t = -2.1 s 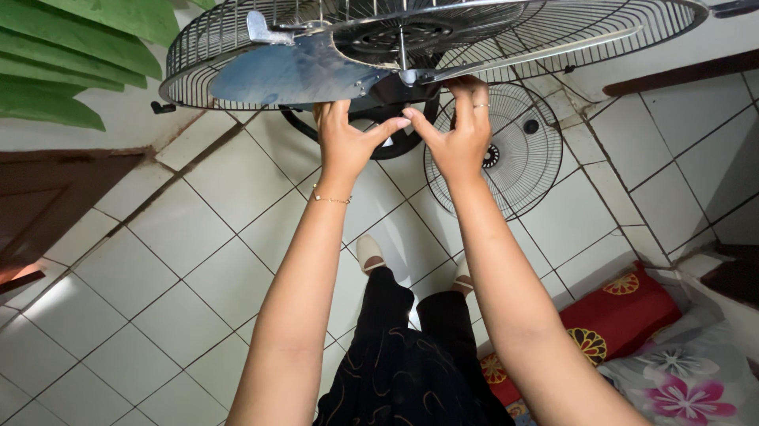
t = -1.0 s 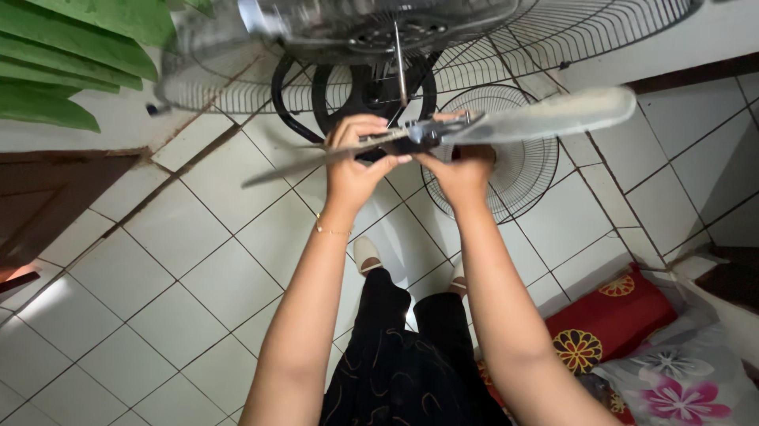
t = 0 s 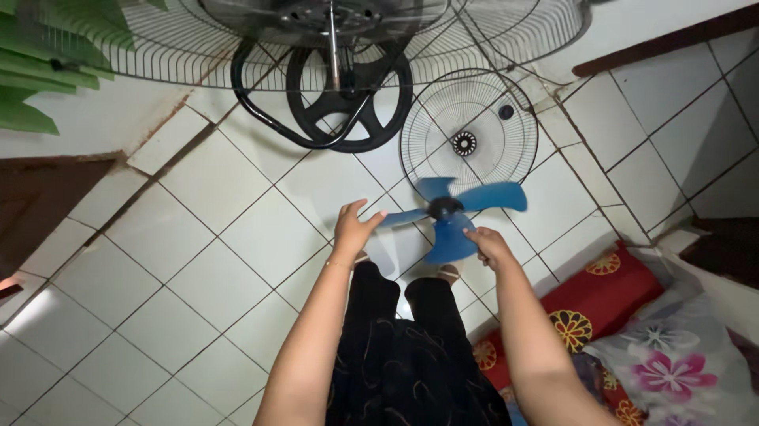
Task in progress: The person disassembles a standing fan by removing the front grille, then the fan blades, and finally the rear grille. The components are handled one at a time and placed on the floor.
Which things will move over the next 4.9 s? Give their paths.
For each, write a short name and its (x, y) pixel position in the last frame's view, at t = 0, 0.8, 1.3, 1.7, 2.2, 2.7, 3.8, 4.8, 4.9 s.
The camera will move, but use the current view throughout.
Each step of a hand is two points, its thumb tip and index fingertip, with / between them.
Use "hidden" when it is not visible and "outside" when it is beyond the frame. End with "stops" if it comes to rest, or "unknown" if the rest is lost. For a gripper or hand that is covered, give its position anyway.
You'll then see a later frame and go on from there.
blue fan blade: (446, 209) (439, 132) stops
rear wire fan grille with clips: (332, 24) (332, 24) (332, 24) (332, 24) (332, 24) outside outside stops
left hand: (384, 215)/(364, 202) (375, 228)/(369, 229) (348, 195)/(332, 174) (301, 171)/(293, 159) (142, 2)/outside (230, 73)/(210, 19) (224, 59)/(206, 5) (262, 68)/(234, 19) (259, 65)/(230, 17)
right hand: (461, 229)/(467, 239) (472, 197)/(464, 201) (412, 156)/(409, 148) (435, 83)/(418, 84) (405, 12)/(403, 13) outside outside outside outside

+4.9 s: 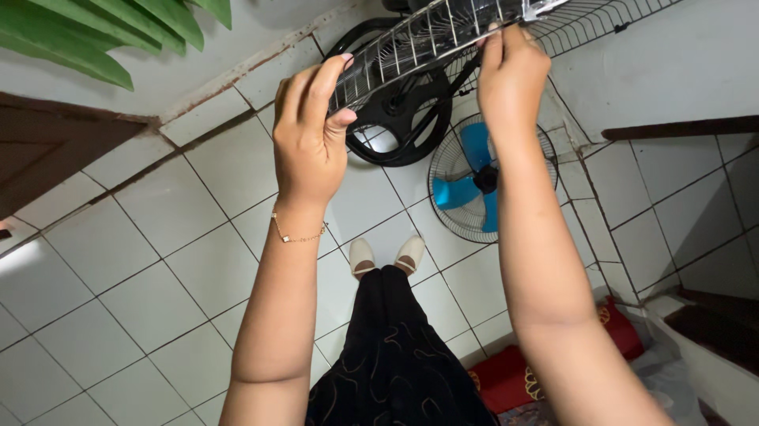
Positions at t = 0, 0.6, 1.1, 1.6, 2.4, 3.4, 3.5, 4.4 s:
rear wire fan grille with clips: (480, 21) (467, 31) (466, 25) (471, 24) (474, 26) (437, 59) stops
left hand: (359, 102)/(341, 56) (361, 107)/(342, 62) (360, 104)/(342, 57) (358, 105)/(340, 57) (298, 77)/(268, 32) (436, 153)/(430, 150) (430, 154)/(423, 152) (376, 144)/(359, 64)
right hand: (495, 33)/(492, 36) (501, 43)/(485, 57) (495, 30)/(485, 43) (497, 31)/(489, 40) (511, 70)/(480, 69) (428, 155)/(438, 154) (426, 167)/(443, 138) (469, 118)/(459, 124)

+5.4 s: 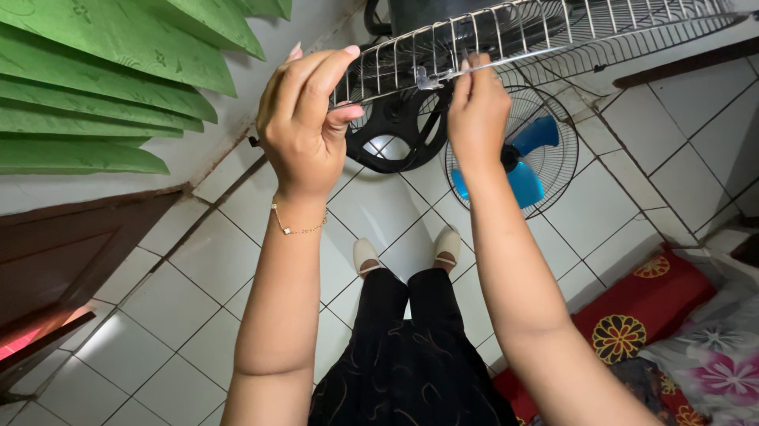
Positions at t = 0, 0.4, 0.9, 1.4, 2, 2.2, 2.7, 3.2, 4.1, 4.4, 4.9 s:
rear wire fan grille with clips: (474, 45) (475, 44) (471, 34) (475, 37) (472, 36) (475, 35) (468, 31) (468, 31) (467, 35) (468, 34) (461, 32)
right hand: (466, 64)/(466, 60) (466, 65)/(457, 72) (479, 64)/(476, 38) (476, 68)/(461, 73) (466, 67)/(454, 73) (465, 55)/(453, 62) (456, 55)/(461, 61) (455, 52)/(451, 66) (454, 47)/(445, 55) (456, 45)/(452, 53) (458, 55)/(460, 36)

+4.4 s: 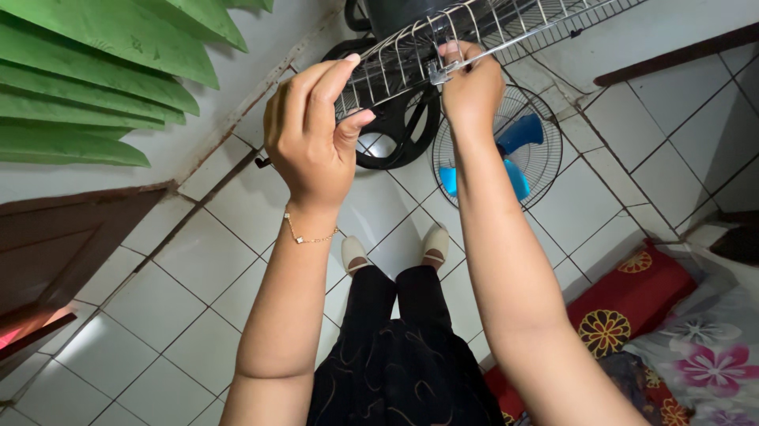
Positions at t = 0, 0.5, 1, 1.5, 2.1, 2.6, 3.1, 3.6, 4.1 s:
rear wire fan grille with clips: (463, 33) (458, 33) (450, 38) (449, 41) (448, 51) (448, 49) (440, 47) (447, 48) (450, 52)
left hand: (375, 112)/(349, 57) (370, 112)/(345, 57) (363, 103)/(339, 52) (317, 98)/(273, 57) (302, 80)/(299, 74) (302, 82)/(302, 76) (306, 83)/(304, 81) (320, 87)/(317, 86) (320, 96)/(318, 90)
right hand: (451, 44)/(447, 52) (453, 54)/(455, 35) (507, 68)/(482, 79) (467, 79)/(462, 84) (452, 66)/(457, 66) (452, 62)/(462, 72) (445, 53)/(452, 67) (475, 66)/(468, 53) (467, 63)/(479, 67)

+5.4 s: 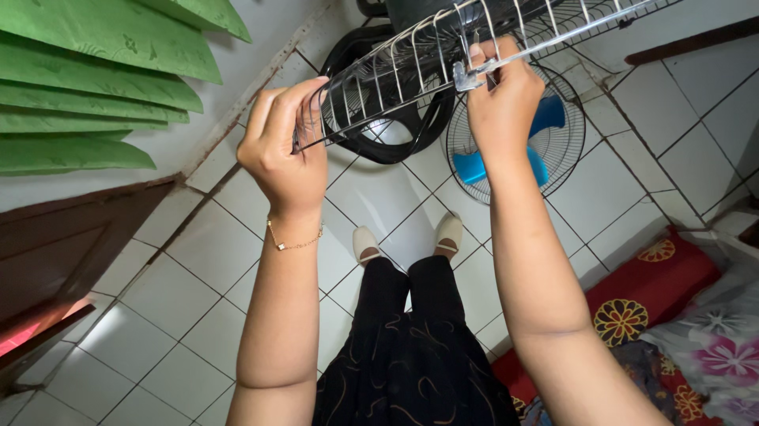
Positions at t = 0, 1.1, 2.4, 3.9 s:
rear wire fan grille with clips: (463, 41) (457, 45) (446, 48) (450, 47)
right hand: (475, 48)/(480, 60) (476, 41)/(482, 55) (485, 47)/(484, 49) (479, 34)/(480, 36)

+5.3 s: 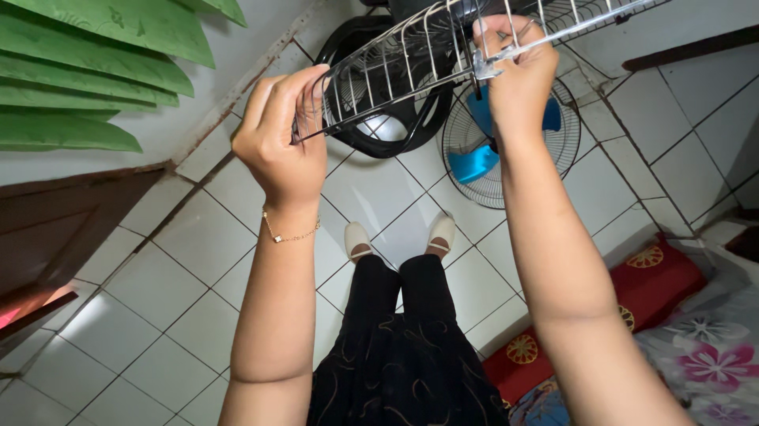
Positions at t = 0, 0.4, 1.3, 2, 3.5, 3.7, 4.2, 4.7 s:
right hand: (479, 26)/(484, 28) (482, 22)/(492, 17) (493, 49)/(496, 36) (480, 38)/(489, 41) (493, 48)/(500, 37) (486, 44)/(495, 34) (482, 41)/(490, 40) (481, 37)/(487, 23)

